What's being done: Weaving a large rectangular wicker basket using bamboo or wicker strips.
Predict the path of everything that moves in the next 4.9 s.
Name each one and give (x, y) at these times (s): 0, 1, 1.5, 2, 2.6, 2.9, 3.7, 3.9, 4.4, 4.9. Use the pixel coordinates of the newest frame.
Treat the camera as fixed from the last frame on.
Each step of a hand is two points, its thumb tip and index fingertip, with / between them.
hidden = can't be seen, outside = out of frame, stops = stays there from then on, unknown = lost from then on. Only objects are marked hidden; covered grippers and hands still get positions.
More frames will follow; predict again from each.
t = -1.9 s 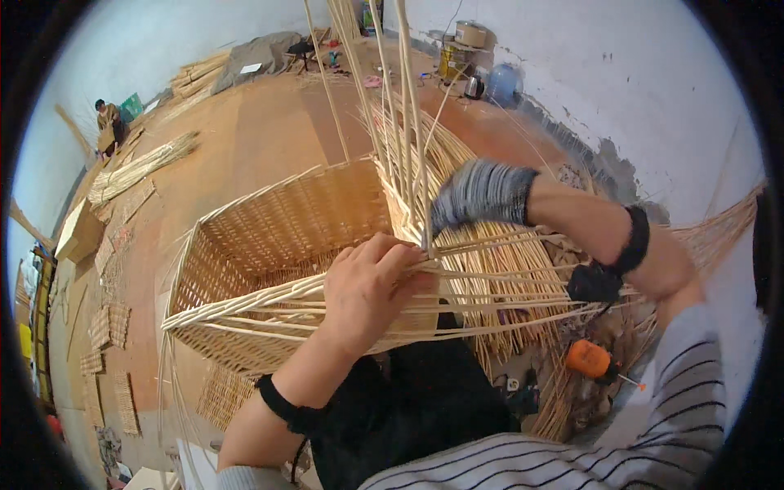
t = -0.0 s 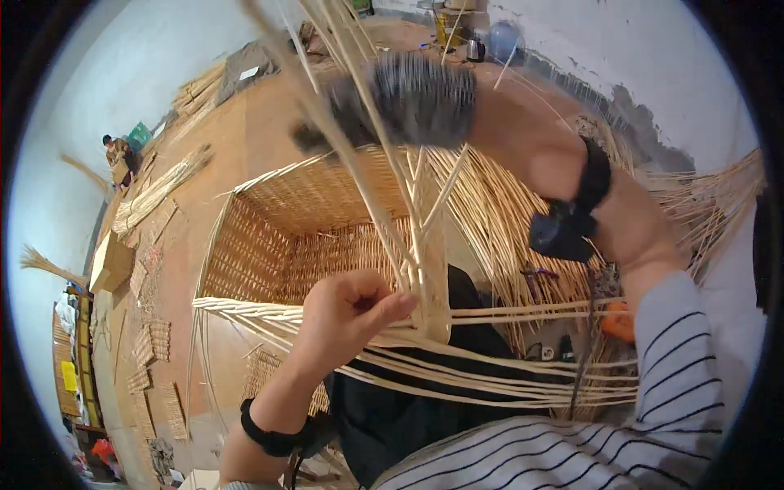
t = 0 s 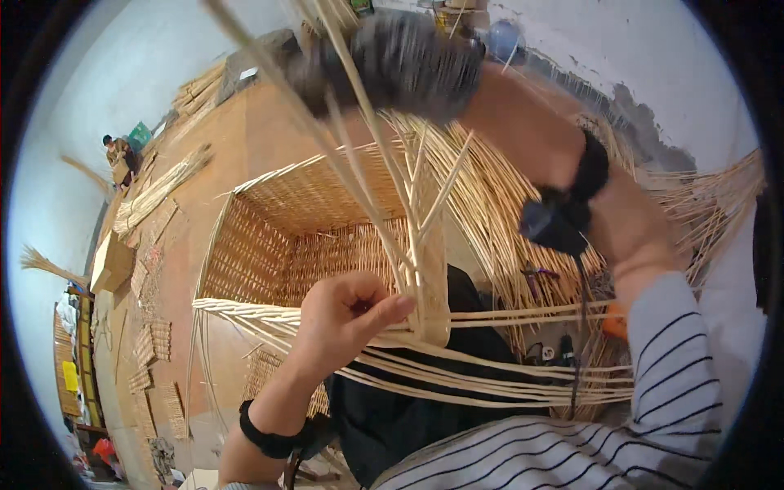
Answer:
rectangular wicker basket: (325, 251) (332, 276) (344, 266) (345, 255) (329, 266) (322, 265) (326, 259) (335, 264) (341, 259) (336, 254)
left hand: (410, 300)/(384, 316) (360, 340)/(358, 323) (354, 290)/(353, 288) (348, 273)/(352, 283) (372, 379)/(375, 280) (377, 378)/(382, 277) (389, 395)/(381, 308) (367, 298)/(370, 269) (383, 300)/(372, 258) (380, 266)/(359, 258)
right hand: (383, 124)/(387, 135) (419, 280)/(387, 240) (396, 147)/(393, 130) (409, 252)/(381, 223) (434, 241)/(405, 222) (536, 384)/(517, 384) (438, 221)/(404, 217) (419, 236)/(392, 231) (410, 225)/(393, 213) (436, 89)/(428, 69)

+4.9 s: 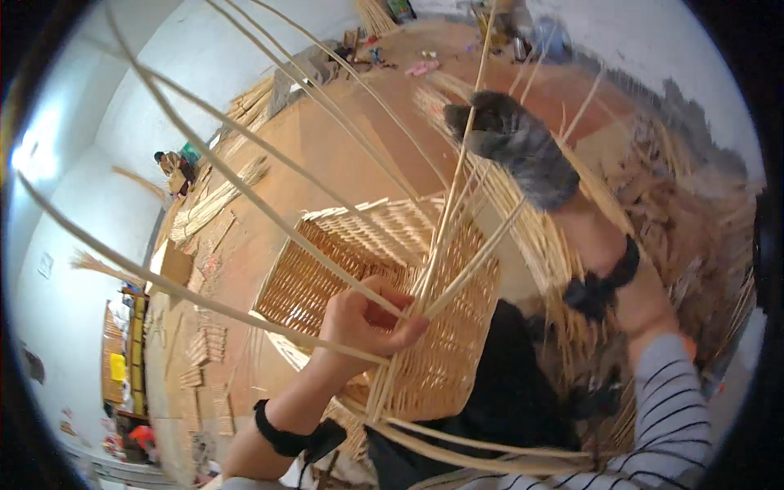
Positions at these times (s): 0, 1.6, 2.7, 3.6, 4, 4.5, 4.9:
rectangular wicker basket: (382, 300) (378, 306) (381, 333) (390, 347) (386, 366) (383, 357) (384, 354)
left hand: (422, 314)/(404, 303) (410, 378)/(402, 361) (377, 392)/(360, 402) (297, 372)/(305, 368) (327, 338)/(342, 347) (360, 350)/(371, 351) (377, 340)/(388, 333)
right hand: (480, 128)/(471, 105) (446, 319)/(427, 273) (395, 350)/(383, 311) (390, 359)/(389, 323) (383, 362)/(393, 333) (440, 207)/(440, 206) (452, 233)/(468, 204)

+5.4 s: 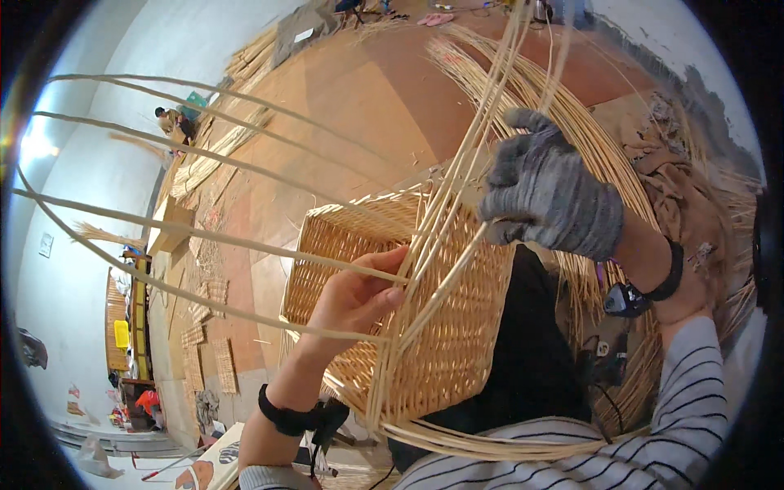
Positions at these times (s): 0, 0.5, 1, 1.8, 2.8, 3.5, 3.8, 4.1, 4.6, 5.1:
rectangular wicker basket: (398, 300) (395, 303) (391, 294) (402, 298) (404, 325) (396, 326) (400, 320) (381, 307) stops
left hand: (401, 285)/(401, 249) (419, 282)/(404, 255) (420, 283)/(412, 259) (368, 334)/(380, 300) (265, 329)/(262, 298) (320, 270)/(326, 274) (326, 255)/(339, 254) (383, 253)/(388, 259) (381, 263)/(394, 252) (376, 249)/(385, 247)
right hand: (502, 221)/(496, 202) (451, 101)/(439, 83) (276, 199)/(223, 175) (447, 301)/(403, 257) (387, 274)/(378, 253) (388, 246)/(375, 226) (304, 131)/(301, 119) (449, 120)/(437, 104) (422, 181)/(442, 167) (425, 221)/(398, 201)

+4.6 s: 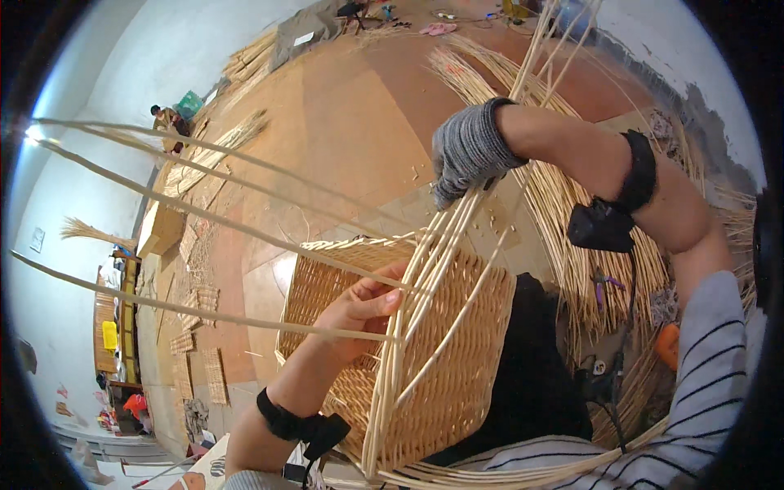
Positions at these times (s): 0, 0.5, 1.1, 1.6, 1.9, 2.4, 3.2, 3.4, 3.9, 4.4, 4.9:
rectangular wicker basket: (398, 343) (400, 345) (408, 344) (414, 349) (413, 341) (410, 339) (417, 348) (425, 355) (403, 361) (412, 356) (405, 341)
left hand: (397, 294)/(409, 281) (391, 278)/(399, 275) (392, 273)/(403, 268) (384, 270)/(392, 268) (403, 281)/(396, 277) (396, 287)/(394, 278) (340, 333)/(331, 306) (373, 305)/(380, 286) (355, 276)/(359, 276) (367, 176)/(366, 157) (404, 249)/(410, 234)
right hand: (445, 207)/(465, 191) (452, 257)/(425, 234) (428, 239)/(442, 263) (410, 243)/(411, 229) (379, 154)/(370, 141) (410, 297)/(386, 252) (420, 268)/(422, 243) (417, 265)/(417, 242) (423, 285)/(420, 254) (436, 251)/(422, 220) (444, 177)/(448, 178)

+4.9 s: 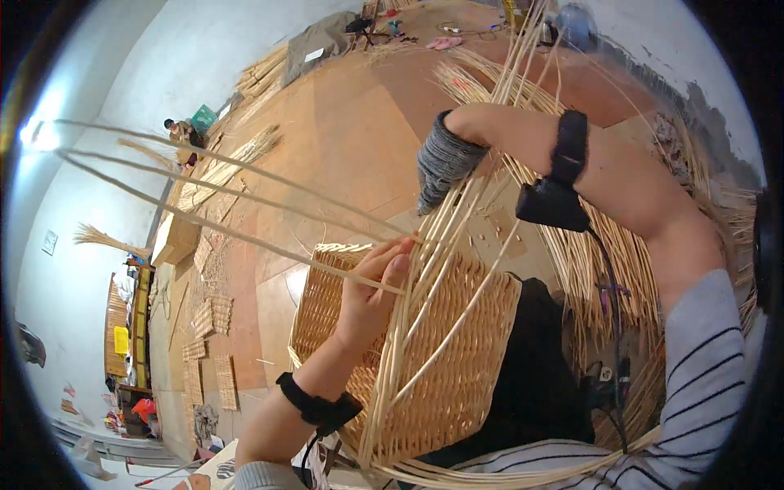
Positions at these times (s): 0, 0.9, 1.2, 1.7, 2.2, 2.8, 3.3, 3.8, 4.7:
rectangular wicker basket: (404, 343) (409, 342) (406, 337) (414, 307) (537, 195) (494, 192) (446, 229) (455, 244) (465, 287)
left hand: (401, 258)/(408, 244) (429, 269)/(423, 244) (423, 257)/(421, 243) (358, 317)/(366, 284) (369, 326)/(369, 318) (410, 277)/(404, 228) (389, 372)/(347, 332) (465, 450)/(442, 437) (398, 233)/(390, 254)
right hand: (437, 191)/(442, 191) (438, 208)/(442, 180) (431, 223)/(409, 183) (468, 226)/(467, 203) (548, 150)/(581, 146) (586, 246)/(605, 232) (588, 283)/(602, 271) (629, 349)/(635, 325) (507, 240)/(525, 196)

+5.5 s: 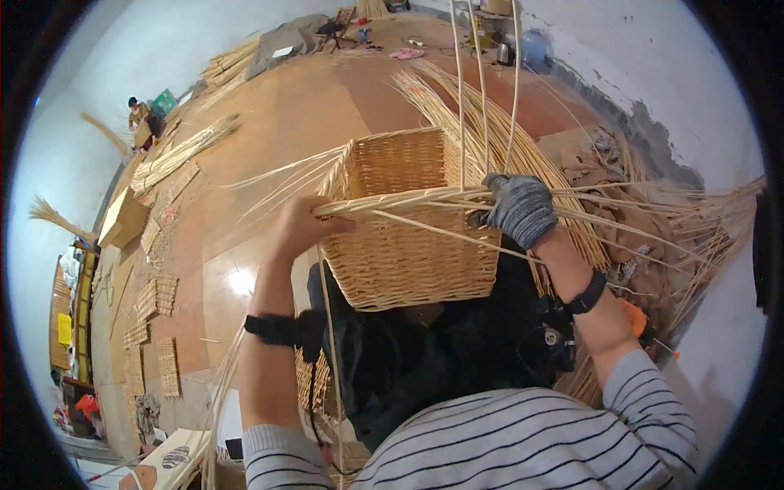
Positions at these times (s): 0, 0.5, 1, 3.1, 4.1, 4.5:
rectangular wicker basket: (410, 227) (365, 192) (374, 198) (379, 190) (401, 164) (411, 174)
left hand: (349, 227)/(339, 214) (307, 255)/(293, 237) (292, 368)/(286, 341) (425, 195)/(418, 166) (451, 191)/(448, 181) (453, 175)/(452, 172)
right hand: (474, 214)/(493, 186) (446, 176)/(451, 168) (522, 258)/(528, 244) (447, 190)/(451, 169) (488, 179)/(476, 176) (468, 169)/(457, 167)

